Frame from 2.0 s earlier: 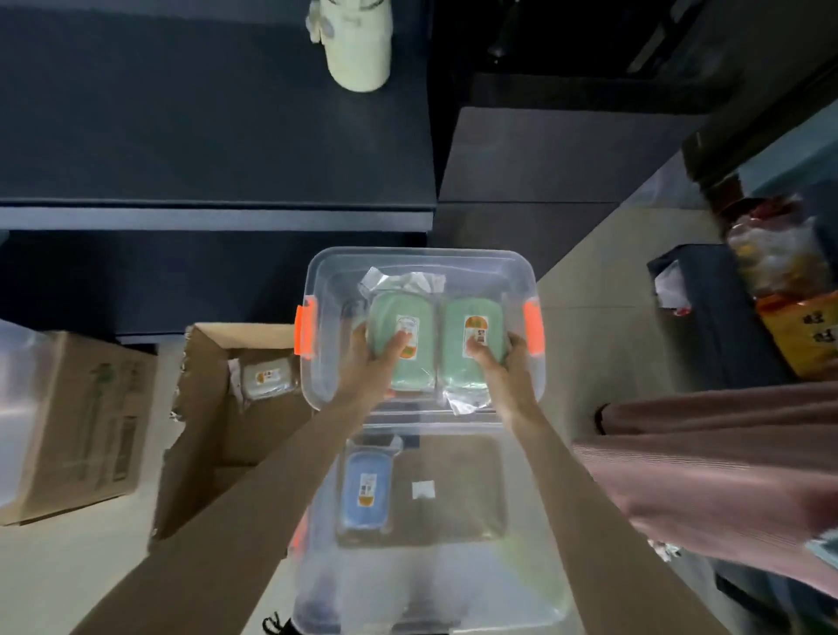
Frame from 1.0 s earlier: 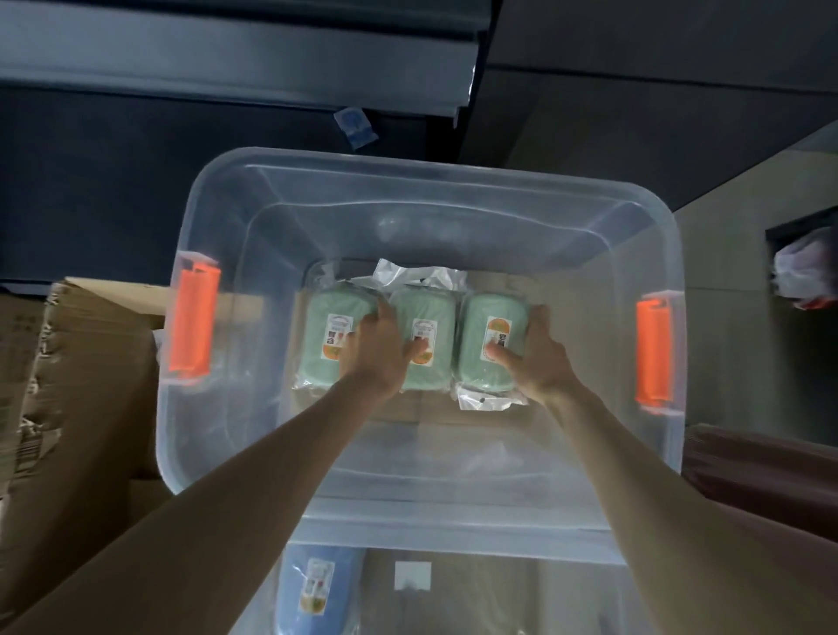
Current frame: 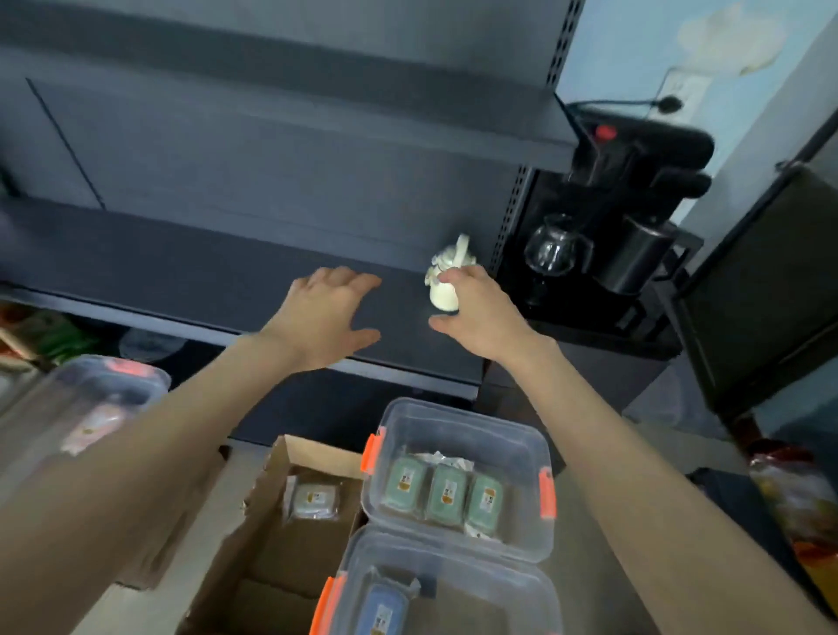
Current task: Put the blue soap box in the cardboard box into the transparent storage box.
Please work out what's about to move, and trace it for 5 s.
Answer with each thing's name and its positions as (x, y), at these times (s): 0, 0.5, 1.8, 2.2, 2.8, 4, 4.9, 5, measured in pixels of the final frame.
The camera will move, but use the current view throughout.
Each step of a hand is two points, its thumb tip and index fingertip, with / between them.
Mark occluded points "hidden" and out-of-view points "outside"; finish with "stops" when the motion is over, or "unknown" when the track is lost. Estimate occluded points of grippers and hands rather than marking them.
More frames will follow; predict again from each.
left hand: (381, 329)/(378, 273) outside outside outside outside outside outside outside
right hand: (429, 318)/(437, 273) outside outside outside outside outside outside outside

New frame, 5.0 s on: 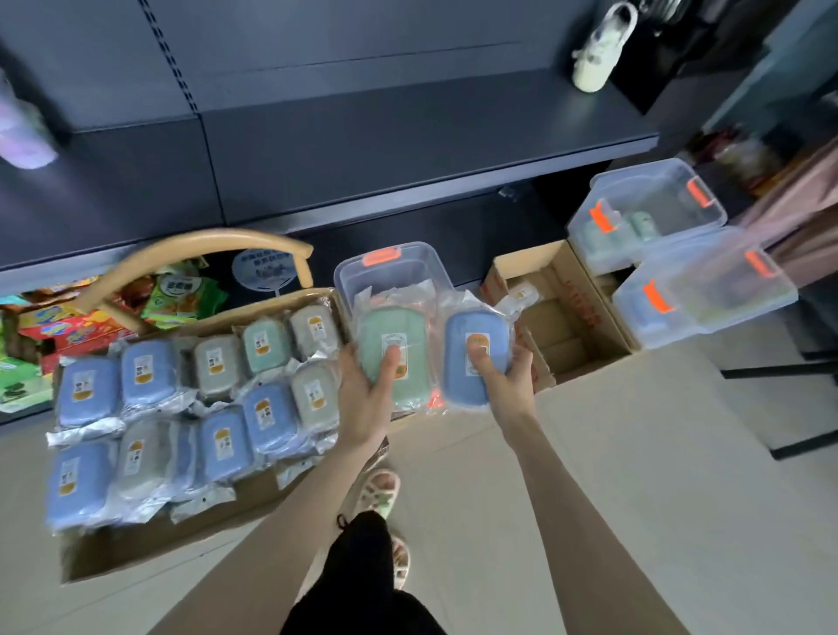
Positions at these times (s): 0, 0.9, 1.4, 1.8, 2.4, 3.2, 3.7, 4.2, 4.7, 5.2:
green soap box: (394, 357) (627, 199) (739, 219) (732, 205) (671, 203) (608, 234) stops
blue soap box: (475, 357) (683, 224) (797, 230) (789, 206) (720, 194) (661, 207) (710, 223) (669, 300) (667, 300) (777, 262)
left hand: (400, 342)/(370, 335) (634, 185)/(618, 170) (759, 195)/(716, 196) (744, 191)/(710, 195) (682, 194)/(661, 206) (613, 227)/(594, 230) (711, 227)/(696, 227) (668, 302)/(655, 304) (675, 310)/(651, 310) (762, 231)/(737, 221)
right hand: (471, 341)/(494, 344) (693, 209)/(693, 224) (805, 217)/(801, 232) (795, 192)/(789, 207) (714, 192)/(717, 196) (653, 206)/(658, 207) (707, 218)/(705, 218) (670, 291)/(662, 288) (679, 297)/(661, 284) (772, 219)/(751, 204)

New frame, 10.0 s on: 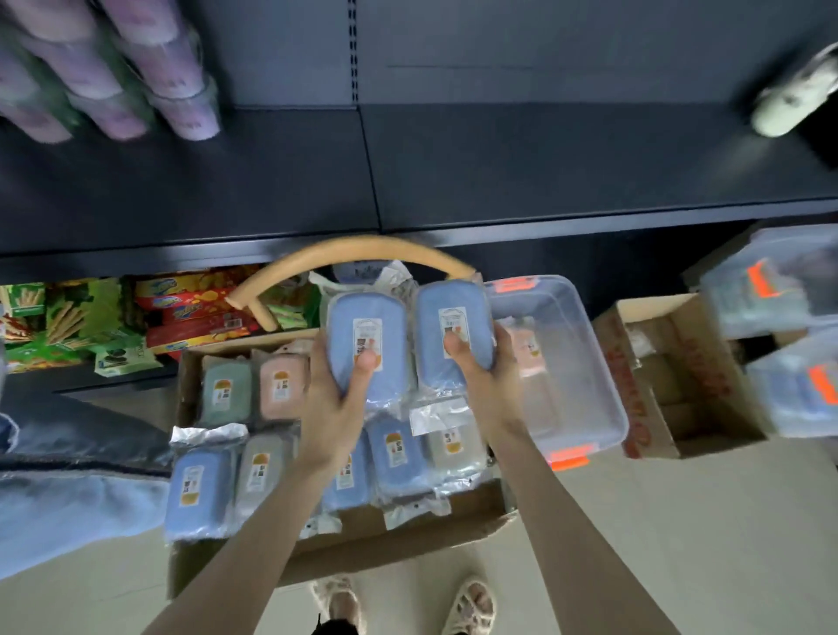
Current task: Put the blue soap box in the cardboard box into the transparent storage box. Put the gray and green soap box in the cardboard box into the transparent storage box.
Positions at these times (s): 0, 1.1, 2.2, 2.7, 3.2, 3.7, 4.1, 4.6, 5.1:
blue soap box: (368, 347) outside outside outside outside (836, 380) (835, 384) outside outside
blue soap box: (453, 334) outside outside outside outside outside outside outside outside
left hand: (367, 350)/(341, 325) outside outside outside outside/(832, 380) (834, 382)/(812, 376) (835, 389)/(818, 390) outside outside
right hand: (446, 336)/(469, 315) outside outside outside outside outside outside outside outside

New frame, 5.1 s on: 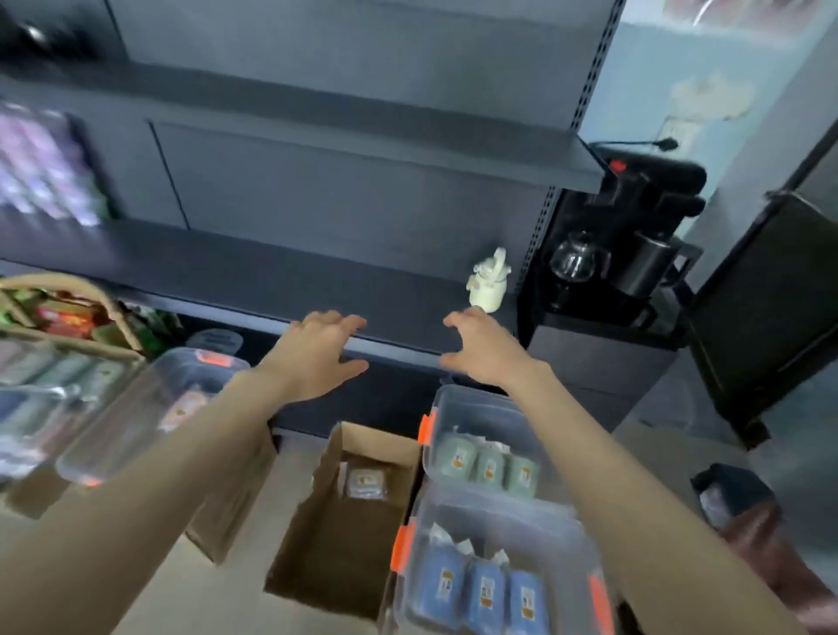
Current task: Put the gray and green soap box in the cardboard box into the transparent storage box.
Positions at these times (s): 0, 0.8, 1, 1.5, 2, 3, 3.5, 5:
left hand: (369, 356)/(365, 312) outside outside outside outside outside outside outside
right hand: (440, 358)/(443, 323) outside outside outside outside outside/(32, 404) outside outside

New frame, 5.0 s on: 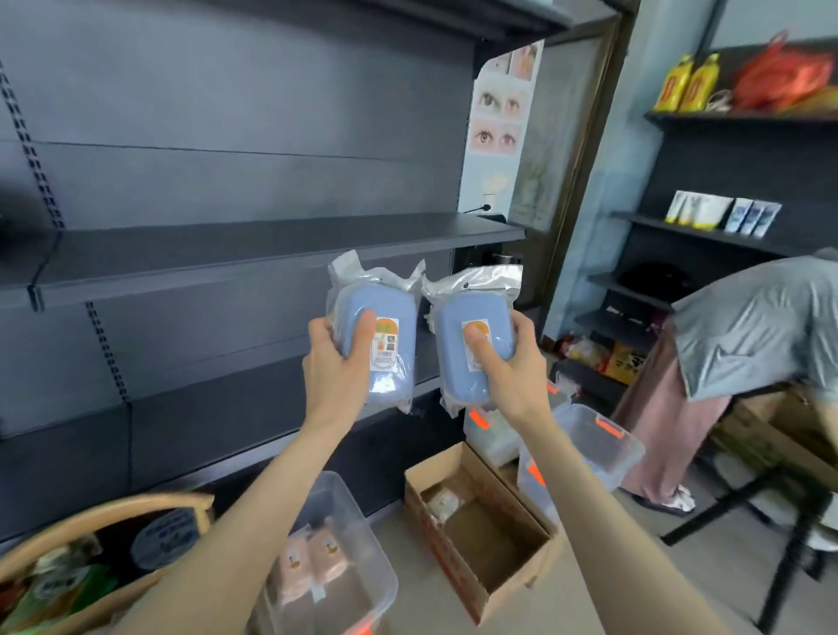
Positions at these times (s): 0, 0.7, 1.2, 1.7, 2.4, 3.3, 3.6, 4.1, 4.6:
blue soap box: (377, 342) (560, 308) (615, 346) (576, 386) (576, 454) (572, 458) (580, 447) (580, 447) hidden
blue soap box: (474, 346) (616, 311) (657, 338) (601, 376) (589, 440) (586, 447) (599, 425) (599, 425) hidden
left hand: (367, 313)/(349, 322) (551, 289)/(542, 300) (605, 334)/(599, 340) (568, 378)/(557, 388) (568, 449)/(564, 462) (563, 455)/(558, 464) (578, 425)/(566, 428) (570, 308)/(552, 299) (587, 222)/(568, 198)
right hand: (470, 326)/(496, 310) (616, 301)/(623, 299) (655, 329)/(652, 331) (596, 371)/(596, 375) (584, 437)/(589, 438) (584, 445)/(580, 441) (591, 417)/(578, 414) (576, 304)/(559, 294) (597, 211)/(582, 188)

